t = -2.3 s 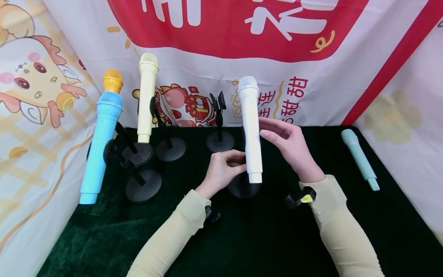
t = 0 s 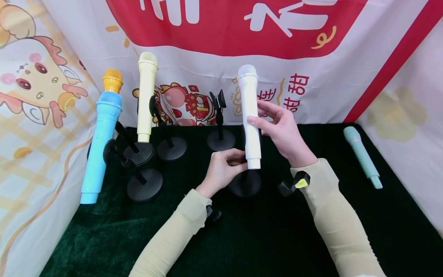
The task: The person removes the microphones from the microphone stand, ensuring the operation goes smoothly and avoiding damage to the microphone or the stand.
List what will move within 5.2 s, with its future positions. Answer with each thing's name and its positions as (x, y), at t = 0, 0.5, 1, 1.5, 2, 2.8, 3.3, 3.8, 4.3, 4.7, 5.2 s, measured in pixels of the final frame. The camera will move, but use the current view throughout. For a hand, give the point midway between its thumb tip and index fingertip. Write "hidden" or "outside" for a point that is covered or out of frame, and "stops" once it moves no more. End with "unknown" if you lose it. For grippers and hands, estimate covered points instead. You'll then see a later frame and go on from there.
white microphone: (251, 117) (251, 117) (250, 117) (250, 116) (251, 112) (250, 106) (250, 105) (249, 105) (249, 104) (250, 101) (252, 91)
right hand: (248, 109) (249, 115) (249, 119) (248, 118) (248, 111) (248, 104) (248, 104) (248, 114) (247, 117) (247, 113) (248, 102)

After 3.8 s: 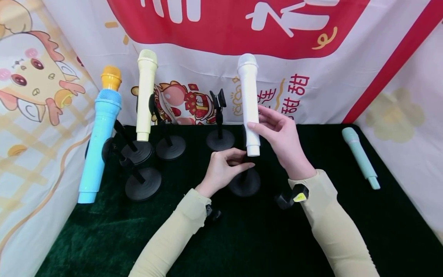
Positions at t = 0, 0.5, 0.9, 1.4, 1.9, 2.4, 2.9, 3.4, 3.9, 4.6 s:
white microphone: (251, 105) (250, 104) (251, 101) (253, 90) (267, 75) (281, 87) (290, 107) (297, 122) (305, 128) (318, 137)
right hand: (249, 114) (248, 117) (248, 113) (249, 102) (261, 87) (275, 100) (284, 118) (293, 132) (302, 139) (316, 148)

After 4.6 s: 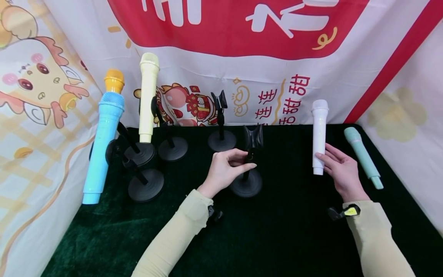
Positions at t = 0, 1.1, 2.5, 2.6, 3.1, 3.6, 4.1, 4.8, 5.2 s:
white microphone: (319, 137) (342, 151) (348, 159) stops
right hand: (317, 148) (339, 159) (346, 165) (346, 165) (350, 165) (351, 166) (351, 166) stops

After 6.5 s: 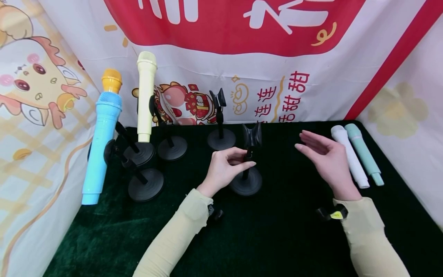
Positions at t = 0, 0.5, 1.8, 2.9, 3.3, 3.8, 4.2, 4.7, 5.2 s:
right hand: (296, 137) (260, 141) (245, 144) (244, 145) (245, 147) (244, 148) (244, 148) (243, 151) (243, 152)

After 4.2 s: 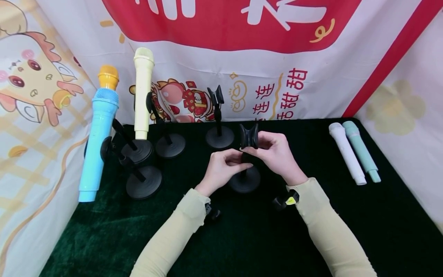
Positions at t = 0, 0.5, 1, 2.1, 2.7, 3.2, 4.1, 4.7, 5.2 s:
black microphone stand: (246, 157) (246, 159) (245, 159) (246, 159) (224, 151) (213, 148) stops
left hand: (244, 159) (244, 160) (244, 160) (243, 160) (222, 148) (208, 144) (156, 120) (157, 119) (162, 125)
right hand: (242, 146) (241, 148) (241, 149) (241, 152) (251, 154) (259, 154) (267, 146) stops

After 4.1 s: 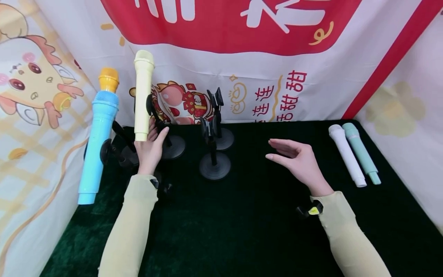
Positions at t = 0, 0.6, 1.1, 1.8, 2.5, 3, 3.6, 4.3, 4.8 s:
pale yellow microphone: (143, 95) (143, 95) (146, 101) (168, 131) (224, 141) (255, 130) (262, 128) stops
black microphone stand: (162, 128) (162, 128) (166, 135) (189, 164) (230, 172) (253, 163) (256, 159) stops
left hand: (156, 122) (157, 121) (162, 127) (187, 157) (231, 167) (250, 156) (254, 153) stops
right hand: (267, 148) (263, 148) (264, 149) (263, 148) (263, 147) (272, 140) (275, 125) (259, 123) (258, 117)

